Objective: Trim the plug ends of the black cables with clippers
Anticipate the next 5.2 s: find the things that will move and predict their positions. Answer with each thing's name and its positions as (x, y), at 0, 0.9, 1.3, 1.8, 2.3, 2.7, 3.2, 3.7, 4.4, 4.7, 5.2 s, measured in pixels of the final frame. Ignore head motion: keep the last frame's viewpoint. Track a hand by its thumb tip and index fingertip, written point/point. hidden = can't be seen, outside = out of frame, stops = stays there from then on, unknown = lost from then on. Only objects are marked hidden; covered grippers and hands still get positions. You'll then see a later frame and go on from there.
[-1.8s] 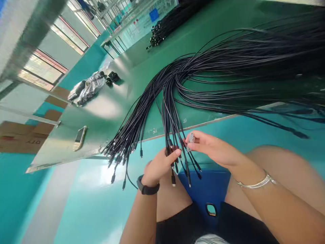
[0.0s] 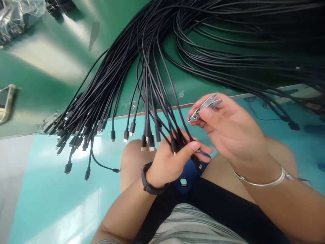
metal nail clippers: (204, 108) (188, 136) (192, 130) (186, 129) (189, 131) (188, 130) hidden hidden (190, 135) (186, 141) (197, 121)
bunch of black cables: (156, 91) (149, 97) (152, 97) (151, 97) (151, 98) (153, 97) (157, 98) (152, 100) (150, 98) stops
left hand: (200, 139)/(194, 143) (183, 151)/(172, 152) (189, 143)/(182, 143) (180, 146)/(186, 146) (181, 145)/(187, 145) (188, 147)/(185, 143) (183, 149)/(185, 146) (186, 155)/(194, 158) (183, 147)/(184, 154) (188, 150)/(181, 155) (196, 155)/(201, 148)
right hand: (198, 107)/(200, 108) (188, 138)/(188, 133) (190, 134)/(189, 128) (187, 131)/(185, 129) (186, 134)/(185, 132) (187, 135)/(185, 132) unknown

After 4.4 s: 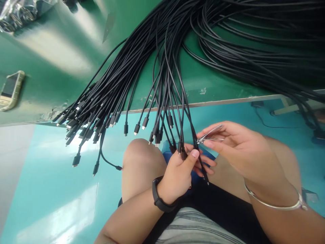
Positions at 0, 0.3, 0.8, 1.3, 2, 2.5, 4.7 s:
metal nail clippers: (210, 134) (205, 141) (221, 120) (219, 133) (216, 137) (221, 136) (228, 141)
left hand: (200, 147)/(199, 155) (205, 150)/(194, 155) (213, 156)/(216, 150) (202, 152)/(206, 152) (206, 149)/(207, 147) (202, 148)/(212, 149) (203, 154)/(201, 158)
right hand: (204, 137)/(203, 135) (202, 144)/(200, 142) (216, 119)/(218, 121) (213, 135)/(214, 131) (210, 141)/(211, 137) (212, 137)/(213, 134) (219, 146)/(222, 139)

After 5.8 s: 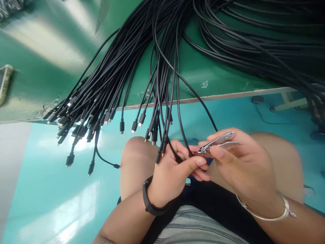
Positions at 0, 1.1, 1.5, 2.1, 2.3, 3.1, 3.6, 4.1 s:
metal nail clippers: (216, 142) (210, 140) (252, 107) (219, 139) (216, 138) (216, 134) (215, 136) (222, 128)
left hand: (206, 155)/(189, 157) (207, 153)/(194, 152) (204, 165)/(205, 142) (201, 151)/(198, 167) (206, 150)/(201, 167) (204, 147)/(201, 152) (207, 148)/(210, 155) (216, 170)/(202, 138)
right hand: (209, 144)/(211, 141) (203, 147)/(204, 142) (236, 110)/(240, 104) (212, 144)/(212, 140) (211, 143)/(213, 138) (211, 136)/(211, 134) (206, 138)/(207, 137) (211, 132)/(212, 128)

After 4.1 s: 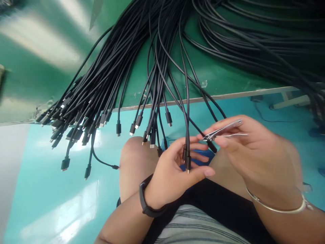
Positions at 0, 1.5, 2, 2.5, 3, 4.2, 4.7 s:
metal nail clippers: (222, 130) (235, 131) (230, 134) (231, 138) (232, 141) (268, 142) (279, 109)
black cable: hidden (188, 97) (184, 96) (184, 96) (179, 96) (182, 94) (193, 87)
left hand: (216, 173)/(202, 140) (219, 150)/(226, 155) (208, 146)/(206, 152) (210, 147)/(206, 152) (218, 150)/(197, 153) (187, 149)/(197, 151) (204, 148)/(200, 144)
right hand: (211, 134)/(212, 130) (222, 137)/(223, 127) (227, 134)/(224, 133) (222, 136)/(222, 136) (223, 142)/(223, 137) (281, 150)/(266, 134) (256, 114)/(264, 107)

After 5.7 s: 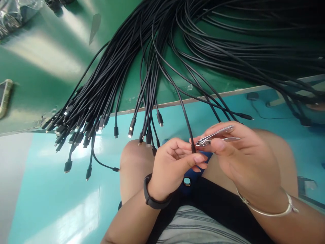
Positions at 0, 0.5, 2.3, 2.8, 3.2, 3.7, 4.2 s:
metal nail clippers: (214, 137) (210, 139) hidden (189, 101) (201, 97) (190, 103) (191, 101)
black cable: hidden hidden (156, 102) (160, 93) (159, 92) (165, 91) (165, 92)
left hand: (207, 153)/(190, 153) (207, 149)/(184, 155) (151, 116)/(168, 116) (168, 115)/(182, 120) (168, 118)/(182, 121) (173, 122)/(186, 130) (174, 118)/(187, 122)
right hand: (212, 140)/(212, 138) (203, 140)/(205, 137) unknown

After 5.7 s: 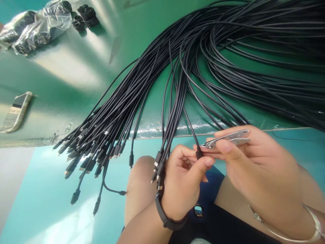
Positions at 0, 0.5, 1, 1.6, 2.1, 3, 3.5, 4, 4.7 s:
metal nail clippers: (225, 138) (221, 140) (222, 139) (252, 140) (273, 131) (222, 164) (225, 165) (230, 162) (226, 166)
bunch of black cables: (175, 117) (175, 117) (175, 117) (174, 118) (184, 124) (186, 127) (190, 128) stops
black cable: (190, 123) (190, 124) (190, 123) (221, 123) hidden hidden hidden hidden hidden
left hand: (211, 153)/(197, 162) (211, 153)/(198, 161) (209, 152)/(198, 159) (162, 170)/(160, 167) (199, 166)/(191, 167) (211, 179)/(199, 172) (214, 176)/(210, 169) (212, 172)/(207, 169) (219, 180)/(212, 170)
right hand: (214, 139)/(215, 141) (210, 138)/(211, 139) (211, 136)/(211, 137) (230, 147)/(228, 135) (255, 136)/(252, 124) (215, 164)/(213, 156) (224, 165)/(219, 158) (226, 164)/(222, 157) (221, 165)/(217, 160)

